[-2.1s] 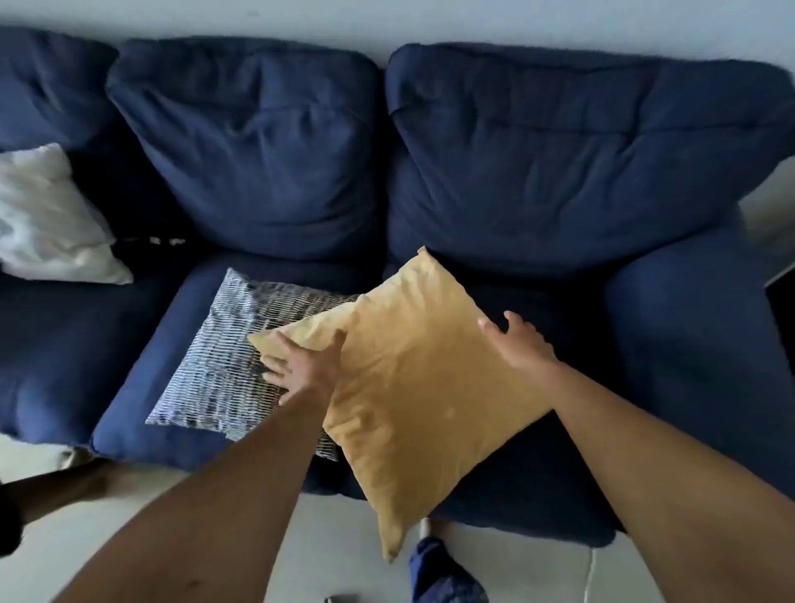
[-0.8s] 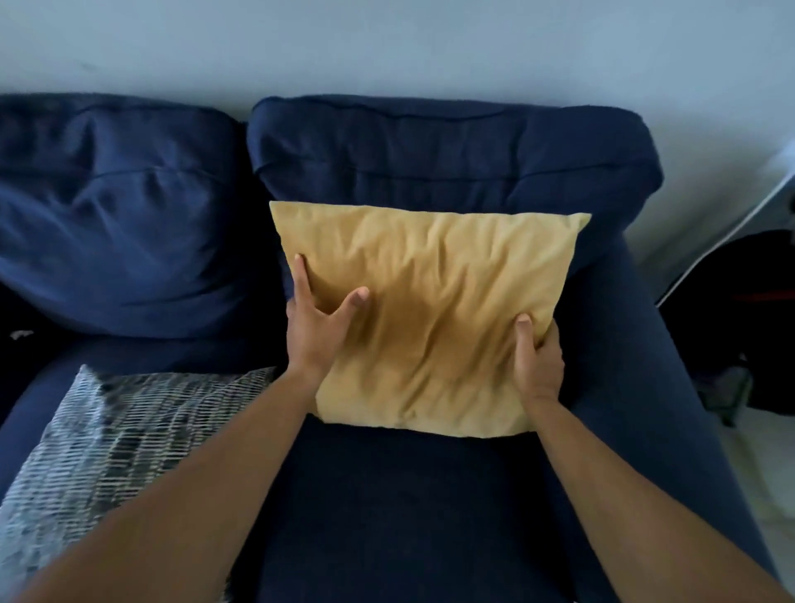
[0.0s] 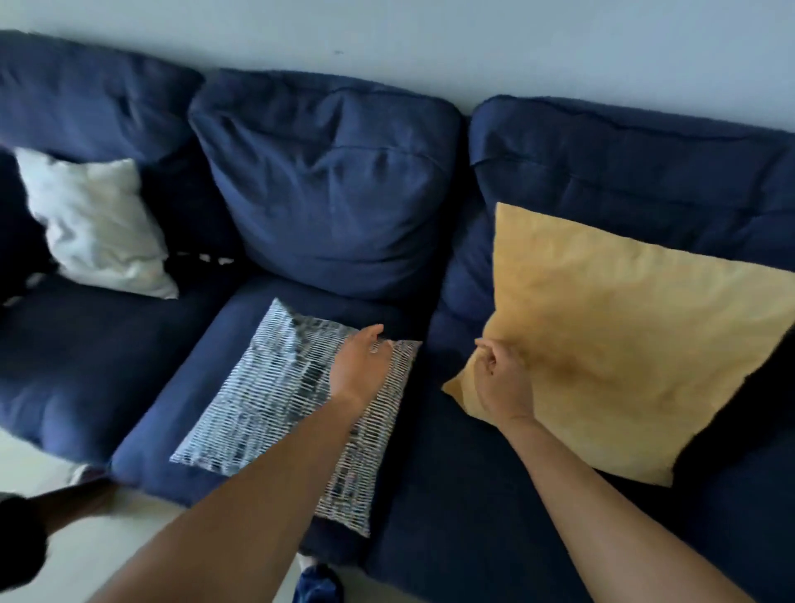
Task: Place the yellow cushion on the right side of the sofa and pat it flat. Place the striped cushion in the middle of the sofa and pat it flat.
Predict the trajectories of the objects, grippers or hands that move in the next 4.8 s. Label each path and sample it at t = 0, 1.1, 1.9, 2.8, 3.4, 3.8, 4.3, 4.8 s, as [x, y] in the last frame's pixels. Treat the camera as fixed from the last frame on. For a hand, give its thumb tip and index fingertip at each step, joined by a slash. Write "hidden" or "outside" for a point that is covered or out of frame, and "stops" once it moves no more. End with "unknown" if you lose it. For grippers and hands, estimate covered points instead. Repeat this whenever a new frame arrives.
black and white striped cushion: [304, 404] [286, 309] [291, 231] [272, 219] [284, 222] [290, 229] stops
left hand: [389, 340]/[380, 324] [251, 283]/[245, 275] [244, 185]/[255, 191] [226, 177]/[223, 179] [262, 196]/[256, 173] [270, 214]/[264, 190] [272, 238]/[264, 214] [278, 220]/[270, 195]
right hand: [484, 356]/[476, 342] [368, 313]/[407, 314] [397, 216]/[406, 216] [383, 208]/[407, 202] [363, 215]/[384, 192] [354, 226]/[364, 197] [347, 245]/[355, 213] [351, 227]/[364, 200]

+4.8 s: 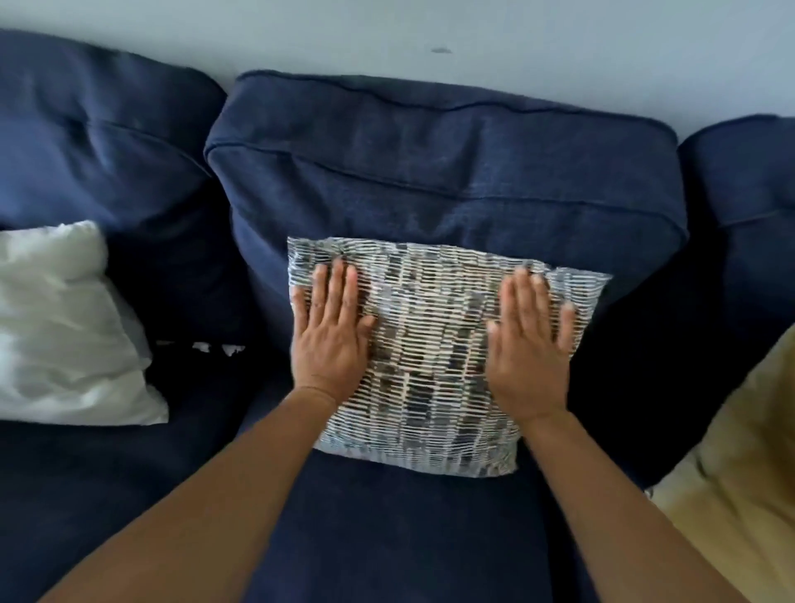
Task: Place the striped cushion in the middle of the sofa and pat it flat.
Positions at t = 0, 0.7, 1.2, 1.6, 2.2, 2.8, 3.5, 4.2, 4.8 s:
left hand: [365, 312]/[345, 271] [346, 268]/[335, 256] [366, 254]/[355, 213] [344, 284]/[322, 244] [350, 324]/[316, 279] [359, 345]/[324, 305] [408, 290]/[397, 246] [362, 296]/[344, 248] [456, 301]/[469, 288]
right hand: [497, 322]/[516, 278] [515, 304]/[532, 275] [495, 279]/[520, 238] [521, 304]/[551, 261] [492, 322]/[528, 274] [484, 357]/[517, 317] [435, 300]/[449, 251] [512, 312]/[523, 267] [629, 340]/[630, 315]

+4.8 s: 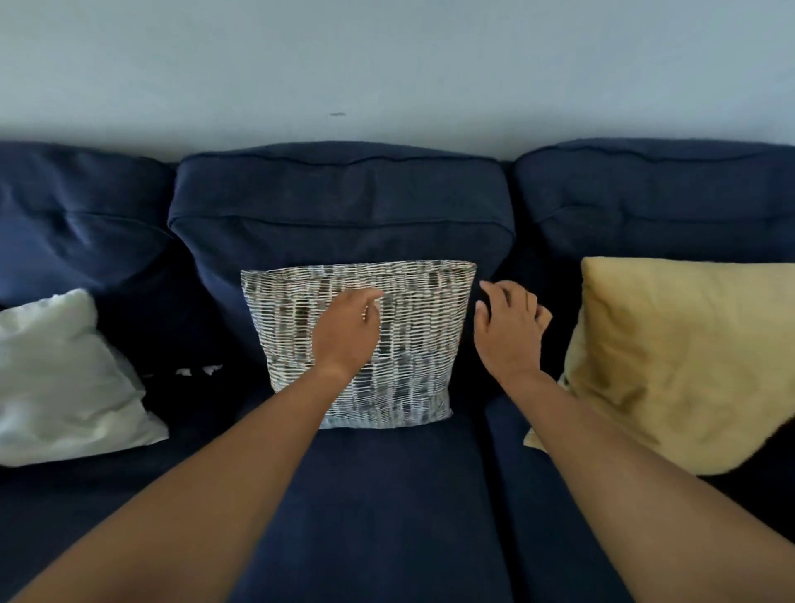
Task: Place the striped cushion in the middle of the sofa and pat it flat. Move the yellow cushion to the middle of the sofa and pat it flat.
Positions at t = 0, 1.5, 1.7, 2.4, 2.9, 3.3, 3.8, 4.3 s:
yellow cushion: [677, 354] [698, 342] [689, 340] [671, 337] [669, 339] [670, 339] [665, 336] [700, 340]
left hand: [371, 302]/[381, 291] [668, 303]/[588, 290] [660, 294]/[576, 285] [649, 289]/[623, 255] [638, 285]/[609, 253] [712, 349]/[690, 309] [663, 331]/[646, 293] [722, 282]/[701, 244]
right hand: [482, 307]/[486, 290] outside outside [738, 273]/[727, 244] [708, 306]/[703, 271] [749, 295]/[753, 262] [680, 341]/[681, 304] [736, 281]/[739, 244]

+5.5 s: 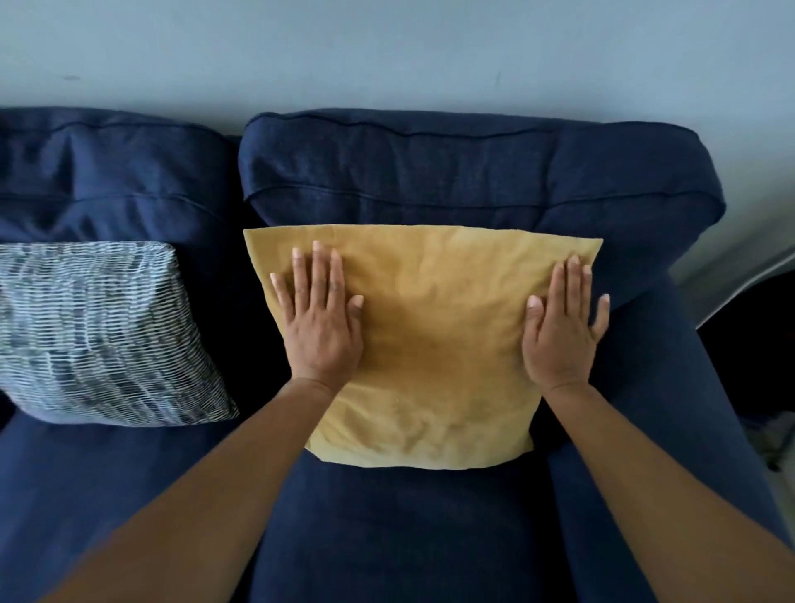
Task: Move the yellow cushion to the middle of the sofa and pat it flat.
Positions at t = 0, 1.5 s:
yellow cushion: [429, 342] [416, 363]
left hand: [354, 292]/[329, 255] [363, 421]/[341, 346]
right hand: [539, 298]/[566, 266] [447, 396]/[485, 346]

